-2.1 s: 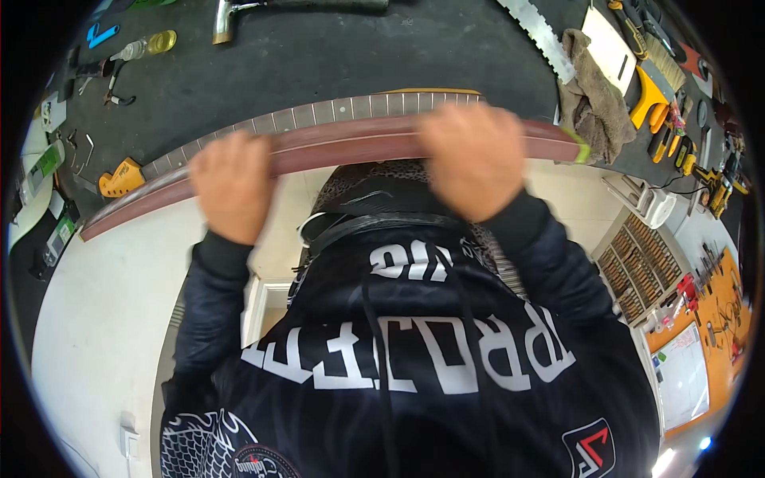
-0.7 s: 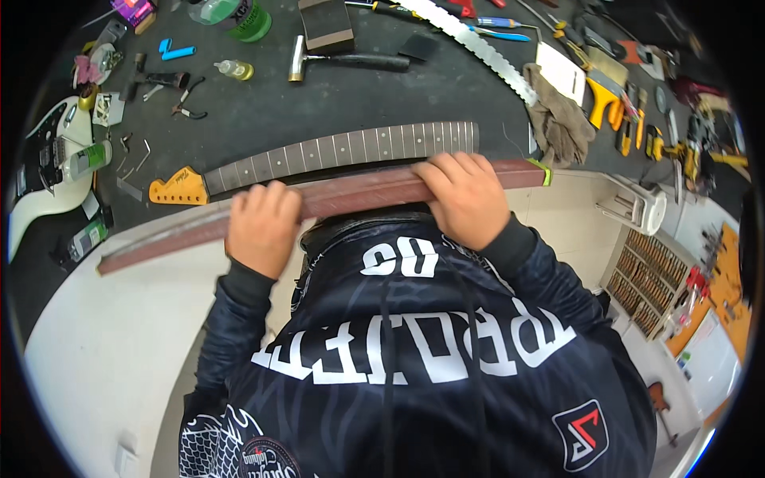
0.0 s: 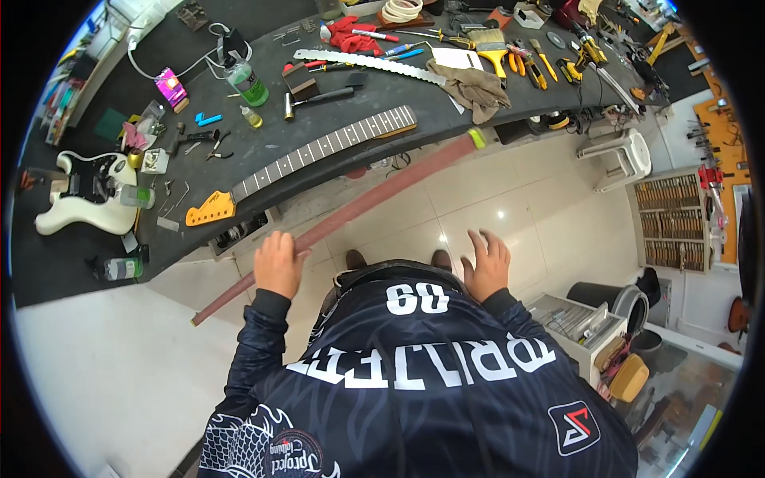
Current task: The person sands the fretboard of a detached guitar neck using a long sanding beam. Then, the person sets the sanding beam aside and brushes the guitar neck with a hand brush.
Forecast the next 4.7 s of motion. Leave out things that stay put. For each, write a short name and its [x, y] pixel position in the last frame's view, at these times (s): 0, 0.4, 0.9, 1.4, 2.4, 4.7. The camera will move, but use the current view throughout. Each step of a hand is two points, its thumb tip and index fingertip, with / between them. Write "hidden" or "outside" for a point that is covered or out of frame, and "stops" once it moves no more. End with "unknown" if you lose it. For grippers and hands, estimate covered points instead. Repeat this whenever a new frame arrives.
long reddish-brown sanding beam: [329, 223] [187, 332] [206, 381] [199, 345] [194, 323] [188, 284]
left hand: [305, 250]/[289, 245] [213, 320]/[195, 318] [209, 359]/[206, 361] [212, 328]/[212, 330] [216, 308]/[214, 311] [262, 335]/[258, 330]
right hand: [464, 260]/[468, 235] [517, 306]/[521, 297] [482, 263]/[487, 252] [469, 327]/[478, 314] [451, 314]/[462, 299] [480, 163]/[471, 171]

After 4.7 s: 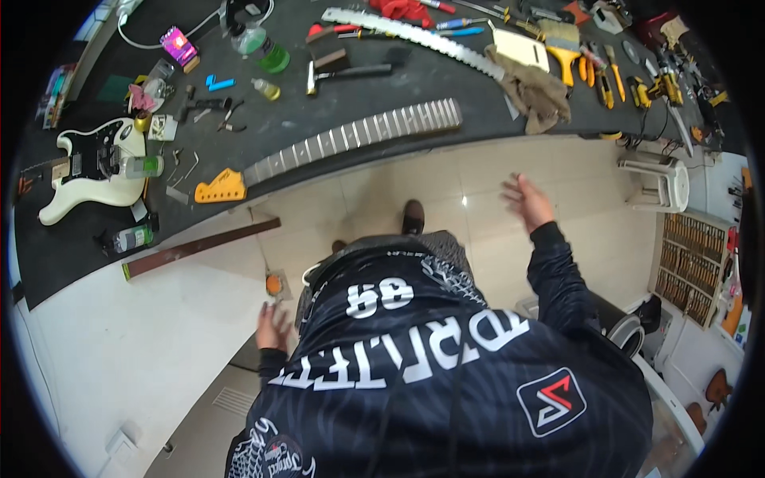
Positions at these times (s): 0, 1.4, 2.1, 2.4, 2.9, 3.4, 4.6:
yellow-handled paintbrush: [563, 53] [600, 45] [502, 153] [465, 72] [476, 119] [450, 76] [302, 137]
right hand: [518, 169]/[506, 171] [626, 64]/[630, 69] [514, 150]/[520, 140] [480, 65]/[487, 70] [483, 114]/[490, 115] [461, 74]/[466, 78] [327, 117]/[345, 119]

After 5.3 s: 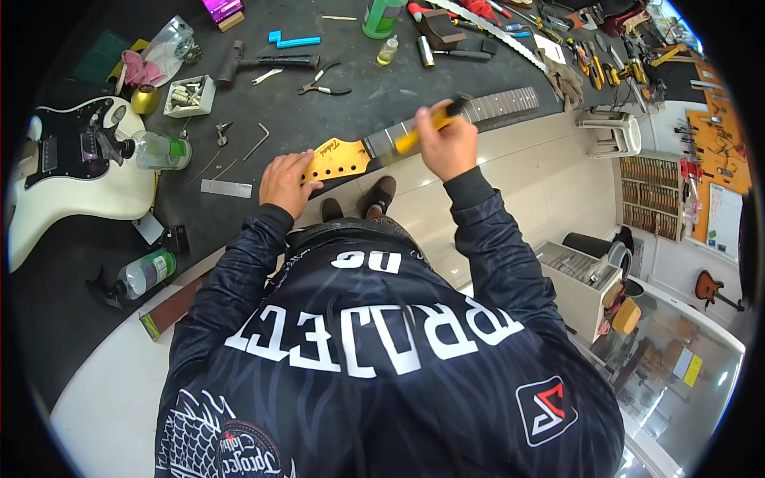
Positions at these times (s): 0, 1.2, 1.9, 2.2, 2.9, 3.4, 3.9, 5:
yellow-handled paintbrush: [422, 131] [476, 124] [540, 97] [552, 94] [543, 85] [515, 85] [459, 109] [555, 90]
left hand: [315, 179]/[309, 146] [307, 184]/[302, 149] [283, 199]/[275, 164] [275, 203]/[267, 168] [274, 207]/[265, 169] [295, 191]/[287, 157] [315, 179]/[303, 146] [311, 205]/[287, 177]
right hand: [409, 111]/[419, 112] [470, 101]/[479, 108] [532, 84]/[535, 88] [541, 78]/[541, 83] [538, 72]/[539, 77] [506, 72]/[509, 83] [452, 87]/[452, 94] [545, 79]/[552, 75]

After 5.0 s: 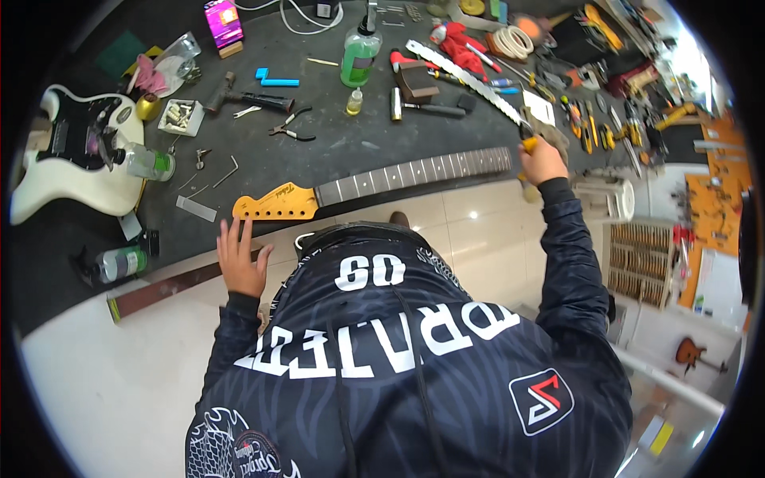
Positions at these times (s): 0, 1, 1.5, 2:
yellow-handled paintbrush: [528, 155] [533, 127] stops

